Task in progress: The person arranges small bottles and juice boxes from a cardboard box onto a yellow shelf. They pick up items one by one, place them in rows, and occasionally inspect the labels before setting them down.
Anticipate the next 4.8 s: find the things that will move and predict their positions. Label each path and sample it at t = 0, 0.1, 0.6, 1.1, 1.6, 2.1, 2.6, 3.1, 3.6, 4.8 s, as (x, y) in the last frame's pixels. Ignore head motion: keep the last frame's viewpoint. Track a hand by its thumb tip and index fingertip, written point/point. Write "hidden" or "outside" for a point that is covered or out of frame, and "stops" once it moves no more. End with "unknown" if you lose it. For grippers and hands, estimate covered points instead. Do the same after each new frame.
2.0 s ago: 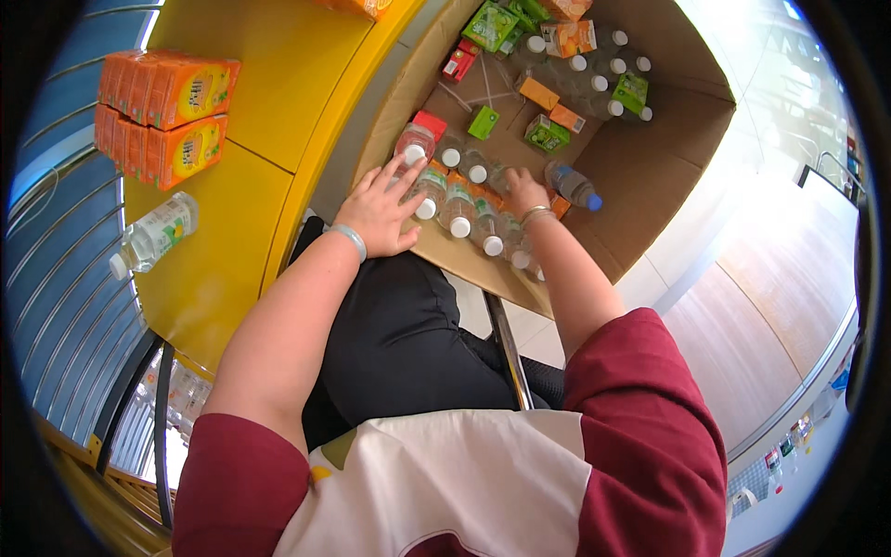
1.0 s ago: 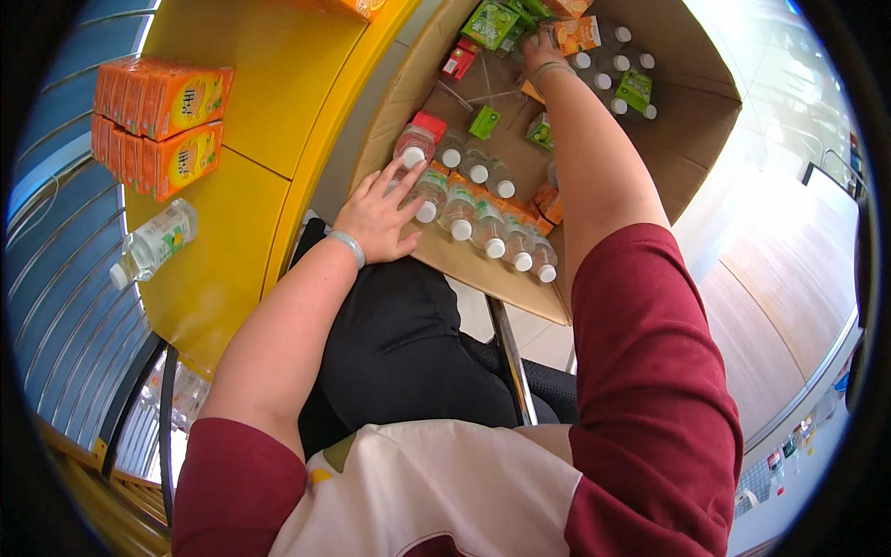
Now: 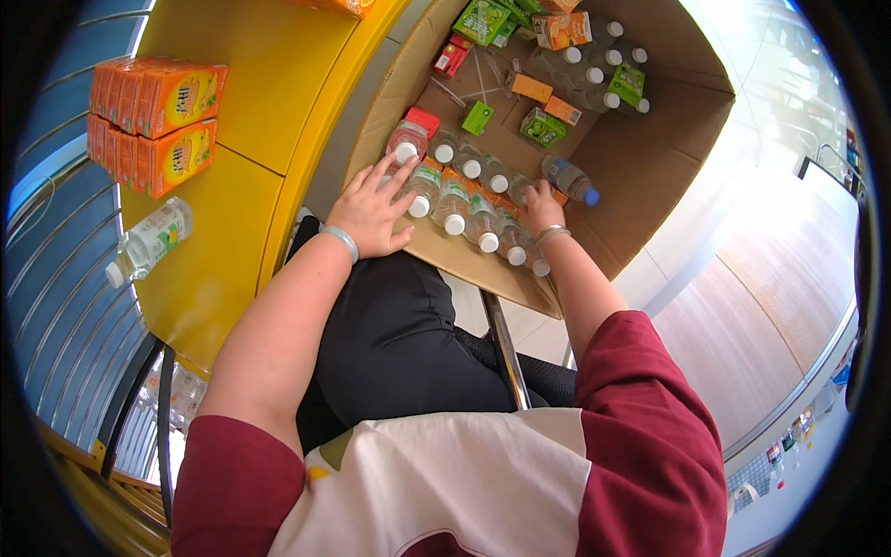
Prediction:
clear white-capped bottle: (557, 60) (557, 60) (557, 60) (557, 60) (557, 60) (556, 60) (555, 60) (549, 61) (470, 91) (430, 98)
clear white-capped bottle: (581, 75) (581, 75) (581, 75) (581, 75) (581, 75) hidden hidden hidden hidden (455, 114)
small green juice box: (476, 117) (476, 117) (476, 117) (476, 117) (486, 105) (504, 61) stops
orange juice box: (562, 29) (562, 29) (562, 29) (562, 29) (562, 29) (562, 29) (565, 30) (564, 79) stops
right hand: (524, 207)/(526, 195) (519, 211)/(519, 200) (531, 148)/(546, 130) (562, 63)/(579, 53) (466, 119)/(471, 104) (554, 54)/(581, 44) (560, 57)/(573, 49) (569, 74)/(591, 70) (490, 104)/(516, 95) (454, 109)/(464, 97)

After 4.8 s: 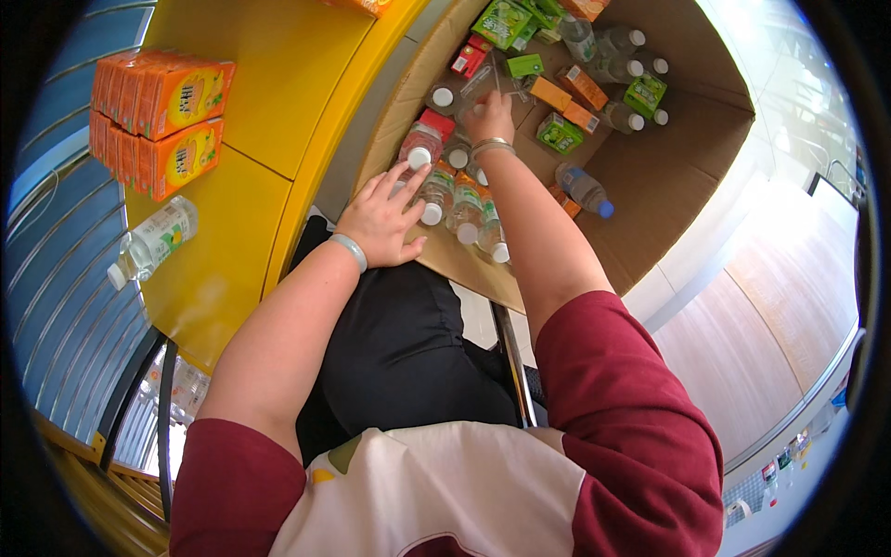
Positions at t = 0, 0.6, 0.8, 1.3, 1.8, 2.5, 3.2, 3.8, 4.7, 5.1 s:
clear white-capped bottle: (621, 117) (621, 117) (621, 117) (616, 124) (498, 141) stops
clear white-capped bottle: (654, 116) (654, 116) (654, 116) (654, 116) (654, 116) (654, 116) (641, 108) (630, 112) (524, 159) (527, 156)
green juice box: (645, 95) (645, 95) (645, 95) (645, 95) (645, 95) (652, 92) (626, 138) stops
right hand: (470, 112)/(481, 100) (527, 100)/(553, 94) (611, 116)/(631, 112) (610, 130)/(626, 129) (487, 152)/(499, 139) (647, 92)/(647, 95) (637, 121)/(656, 115) (626, 119)/(631, 117) (515, 169)/(531, 163) (586, 96)/(608, 86)

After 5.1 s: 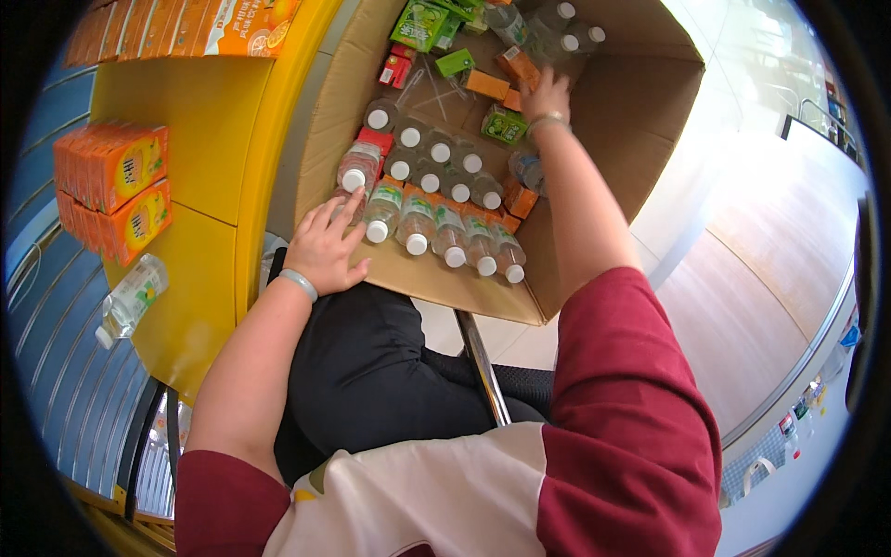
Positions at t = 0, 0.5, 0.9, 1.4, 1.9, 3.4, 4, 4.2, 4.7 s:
clear white-capped bottle: (555, 47) (551, 53) (545, 122) (492, 158) stops
clear white-capped bottle: (507, 22) (507, 22) (507, 22) (507, 22) (507, 22) (507, 22) (513, 20) (514, 19) (566, 67)
right hand: (522, 81)/(544, 66) (558, 62)/(568, 53) (557, 126)/(570, 122) (488, 173)/(496, 158) (497, 22)/(505, 27) (478, 59)/(504, 33) (492, 19)/outside (502, 21)/(501, 4) (598, 73)/(601, 65)

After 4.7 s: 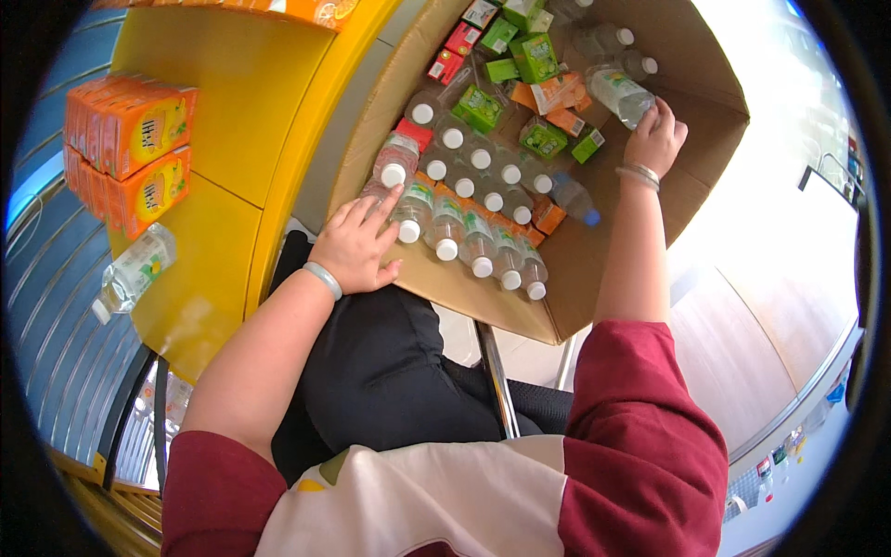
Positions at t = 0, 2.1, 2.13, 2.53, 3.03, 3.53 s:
clear white-capped bottle: (622, 96) (523, 123) stops
green patterned juice box: (477, 109) hidden hidden hidden hidden (476, 60)
left hand: (391, 263)/(392, 227) (390, 263)/(391, 229) (390, 263)/(392, 228) (392, 264)/(393, 228) (396, 259)/(411, 227) (402, 238)/(413, 216)
right hand: (651, 108)/(654, 100) (458, 114)/(457, 98) (459, 110)/(459, 95) (461, 104)/(462, 97) (481, 122)/(468, 91) (470, 76)/(488, 46)

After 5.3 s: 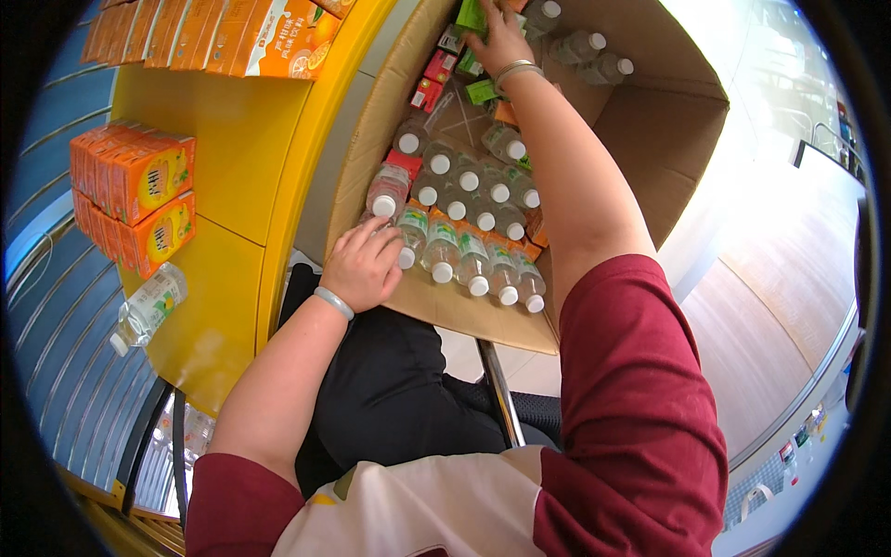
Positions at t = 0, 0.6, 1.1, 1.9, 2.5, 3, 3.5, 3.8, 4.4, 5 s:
clear white-capped bottle: (542, 17) (551, 34) (549, 55) (445, 116) stops
clear white-capped bottle: (578, 47) (578, 47) (578, 47) (578, 47) (578, 47) (576, 48) (570, 78) (508, 123) (478, 136) (478, 136)
right hand: (473, 31)/outside (545, 39)/(546, 9) (558, 41)/(566, 35) (455, 126)/(459, 107) (454, 114)/(468, 95) (575, 47)/(589, 34) (581, 81)/(587, 72) (526, 122)/(531, 113) (520, 114)/(528, 101) (599, 76)/(618, 67)

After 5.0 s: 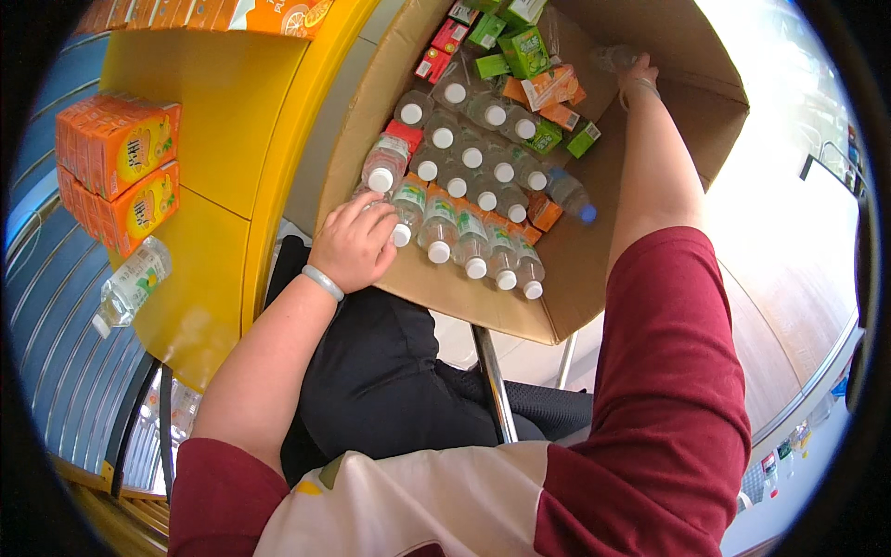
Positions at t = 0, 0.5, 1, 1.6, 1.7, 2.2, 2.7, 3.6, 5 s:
clear white-capped bottle: (617, 60) (605, 107) (543, 178) (376, 245) (372, 256) outside hidden outside outside
left hand: (385, 239)/(393, 221) (390, 235)/(396, 216) (392, 233)/(399, 213) (400, 243)/(419, 206) (404, 247)/(420, 208) (364, 314)/(349, 266) (306, 467)/(229, 438) (291, 470)/(300, 447) (276, 457)/(294, 450)
right hand: (616, 64)/(637, 56) (611, 106)/(618, 104) (567, 177)/(572, 175) (435, 230)/(445, 199) (434, 234)/(444, 199) (375, 298)/(369, 263) (273, 513)/(248, 499) (351, 476)/(327, 460) (508, 461)/(498, 451)

